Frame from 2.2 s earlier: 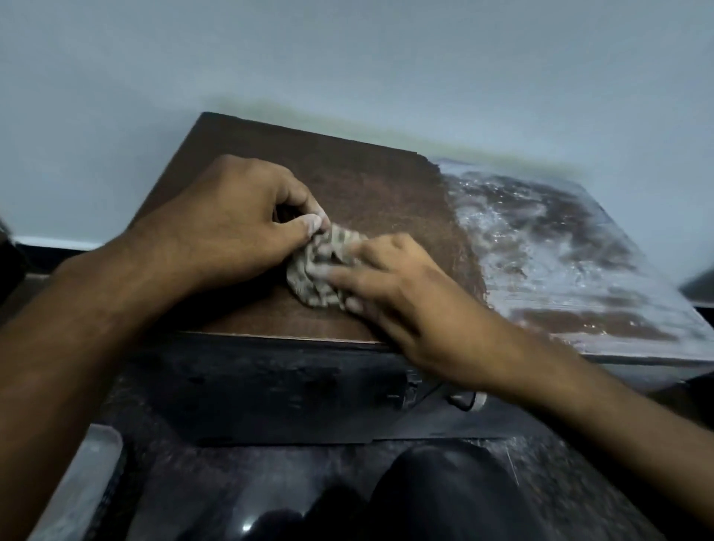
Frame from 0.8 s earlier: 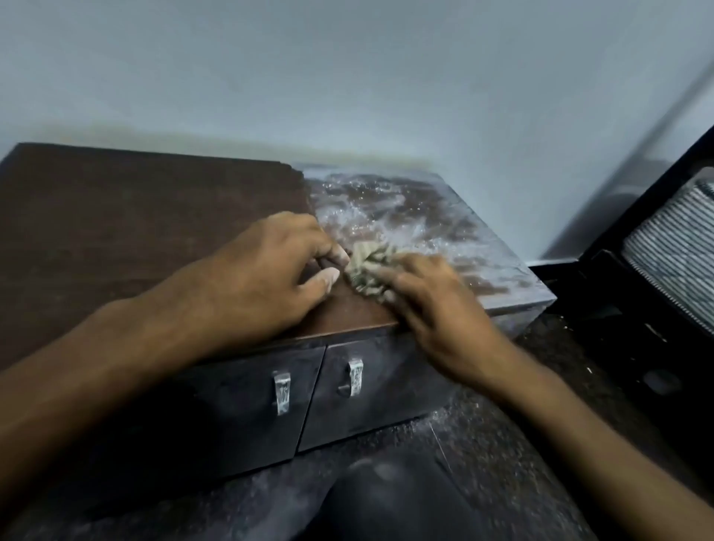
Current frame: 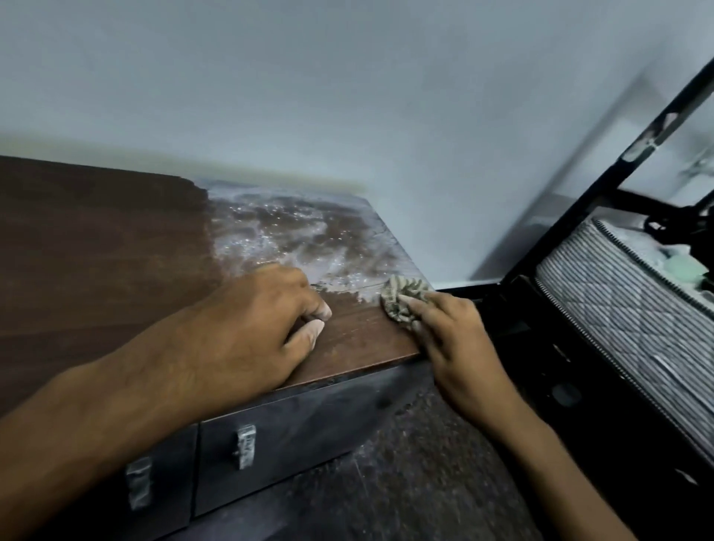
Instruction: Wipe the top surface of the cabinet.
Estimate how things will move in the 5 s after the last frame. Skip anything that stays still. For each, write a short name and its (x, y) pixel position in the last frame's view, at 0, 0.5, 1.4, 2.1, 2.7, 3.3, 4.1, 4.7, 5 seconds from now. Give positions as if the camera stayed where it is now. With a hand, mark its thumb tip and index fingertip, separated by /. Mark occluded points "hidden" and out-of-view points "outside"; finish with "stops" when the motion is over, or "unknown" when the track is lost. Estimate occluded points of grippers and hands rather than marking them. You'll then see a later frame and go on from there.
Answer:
striped cleaning cloth: (402, 299) (391, 275) (371, 274) (322, 241) (247, 269) (192, 255) (150, 240) (168, 311) (197, 192)
left hand: (331, 318)/(345, 310) (359, 303)/(362, 299) (370, 308)/(372, 297) (240, 269)/(246, 255) (218, 259)/(225, 259) (158, 223)/(185, 227) (124, 198)/(159, 206) (153, 226)/(187, 232) (155, 226)/(166, 202)
right hand: (416, 326)/(404, 300) (404, 297)/(392, 272) (382, 291)/(370, 265) (331, 256)/(318, 231) (266, 292)/(240, 258) (198, 277)/(172, 247) (153, 242)/(138, 230) (200, 331)/(165, 308) (207, 203)/(197, 183)

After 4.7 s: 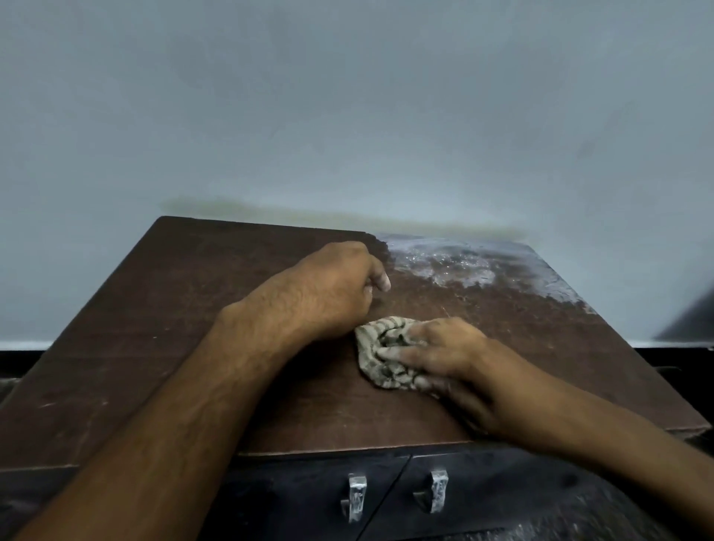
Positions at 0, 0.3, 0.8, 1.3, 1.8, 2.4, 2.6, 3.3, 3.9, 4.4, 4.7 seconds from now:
striped cleaning cloth: (387, 351) (384, 247) (360, 232) (424, 264) (510, 268) (549, 307) (544, 273) (513, 247) (444, 245) (446, 240) (421, 244)
left hand: (371, 279)/(391, 284) (364, 277)/(368, 257) (360, 242)/(361, 221) (389, 255)/(396, 239) (456, 281)/(458, 265) (521, 295)/(519, 276) (530, 301)/(527, 276) (483, 273)/(474, 250) (456, 256)/(448, 242) (408, 245)/(412, 232) (415, 250)/(415, 237)
right hand: (416, 373)/(382, 348) (393, 256)/(383, 239) (363, 247)/(353, 235) (438, 279)/(417, 261) (518, 285)/(503, 267) (567, 328)/(544, 304) (555, 283)/(541, 266) (523, 258)/(508, 244) (453, 257)/(443, 246) (452, 250)/(442, 242) (426, 259)/(417, 246)

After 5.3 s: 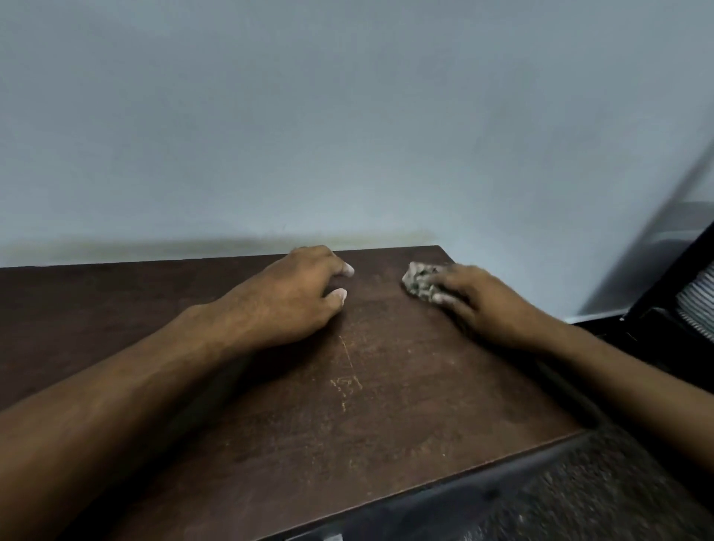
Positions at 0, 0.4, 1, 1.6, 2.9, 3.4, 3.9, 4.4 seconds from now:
striped cleaning cloth: (422, 281) (393, 273) (459, 303) (477, 390) (354, 266) (425, 254) (254, 277) (127, 288)
left hand: (346, 287)/(355, 266) (363, 296)/(371, 273) (428, 337)/(436, 315) (405, 353)/(424, 324) (246, 314)/(275, 289) (314, 305)/(333, 283) (228, 299)/(238, 277) (5, 314)/(29, 288)
right hand: (430, 297)/(418, 285) (410, 290)/(397, 277) (468, 322)/(455, 301) (494, 422)/(468, 388) (352, 281)/(340, 269) (431, 268)/(423, 256) (242, 306)/(231, 288) (132, 305)/(123, 290)

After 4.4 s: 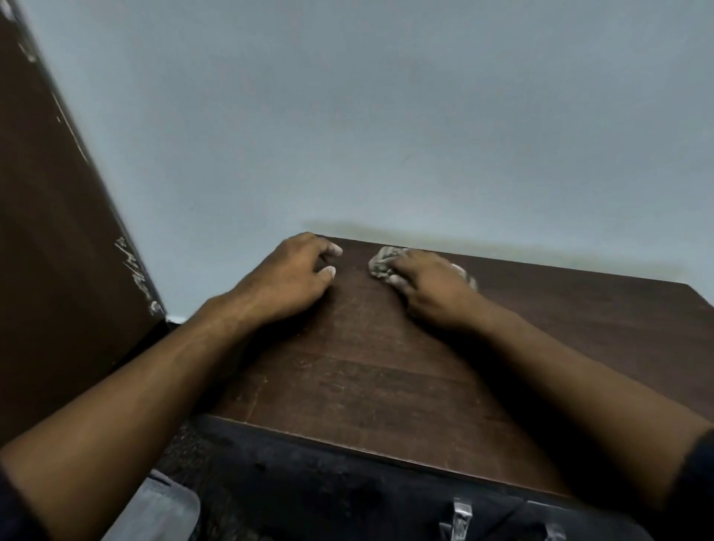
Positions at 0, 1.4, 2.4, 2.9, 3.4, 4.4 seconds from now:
striped cleaning cloth: (388, 264) (245, 320) (289, 337) (480, 375) (680, 427) outside
left hand: (332, 266)/(341, 251) (221, 301)/(238, 294) (206, 311)/(228, 306) unknown
right hand: (392, 277)/(383, 265) (253, 345)/(239, 323) (295, 357)/(277, 333) (483, 401)/(459, 363) (687, 465)/(653, 418) outside

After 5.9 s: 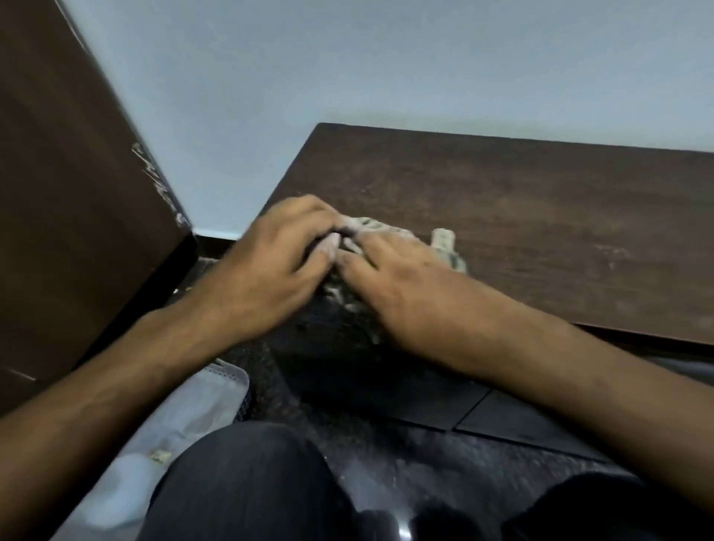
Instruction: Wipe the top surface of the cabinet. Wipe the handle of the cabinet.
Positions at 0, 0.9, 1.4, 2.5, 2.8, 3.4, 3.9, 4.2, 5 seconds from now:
striped cleaning cloth: (363, 257) (272, 263) (531, 295) (574, 330) (480, 311) (516, 505) (504, 458) (482, 396) (475, 409)
left hand: (337, 239)/(355, 229) (232, 225)/(260, 210) (367, 268)/(387, 260) (438, 299)/(424, 279) (429, 322)/(435, 303) (468, 385)/(491, 401) (462, 362)/(466, 368) (457, 359)/(463, 347) (443, 354)/(452, 368)
right hand: (362, 281)/(335, 247) (279, 278)/(253, 250) (551, 332)/(528, 277) (590, 368)/(584, 309) (488, 345)/(474, 289) (504, 426)/(507, 414) (534, 394)/(566, 380) (507, 394)/(529, 353) (498, 351)/(498, 349)

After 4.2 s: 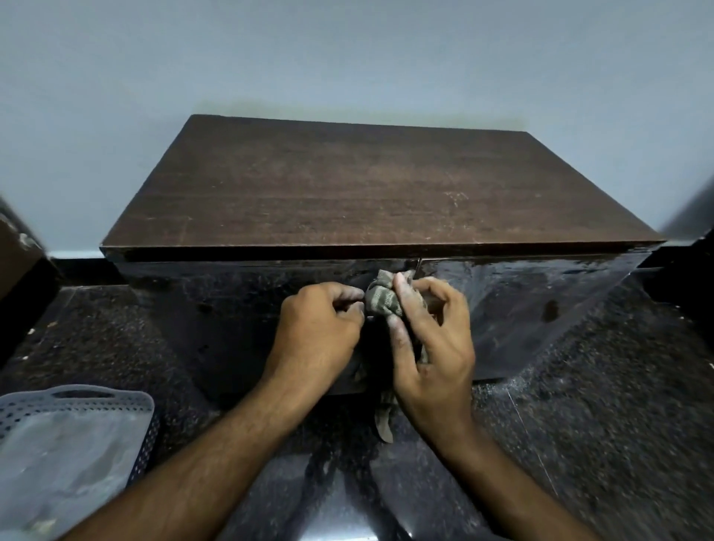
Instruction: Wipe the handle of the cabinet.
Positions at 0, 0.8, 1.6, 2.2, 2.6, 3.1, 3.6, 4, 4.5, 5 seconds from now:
striped cleaning cloth: (383, 318) (380, 334) (384, 361) (372, 385) (357, 342) (358, 375) (356, 369) (355, 400) (358, 401) (377, 368)
left hand: (359, 298)/(363, 289) (347, 295)/(356, 304) (367, 307)/(373, 290) (353, 307)/(364, 288) (329, 314)/(340, 307) (318, 313)/(330, 324) (321, 314)/(334, 326) (329, 319)/(337, 331) (337, 315)/(343, 327) (337, 319)/(354, 304)
right hand: (401, 311)/(410, 272) (389, 280)/(390, 279) (407, 295)/(412, 297) (396, 315)/(399, 321) (356, 302)/(357, 288) (364, 287)/(364, 270) (366, 281)/(365, 269) (349, 320)/(350, 315) (366, 326)/(366, 318) (403, 300)/(407, 302)

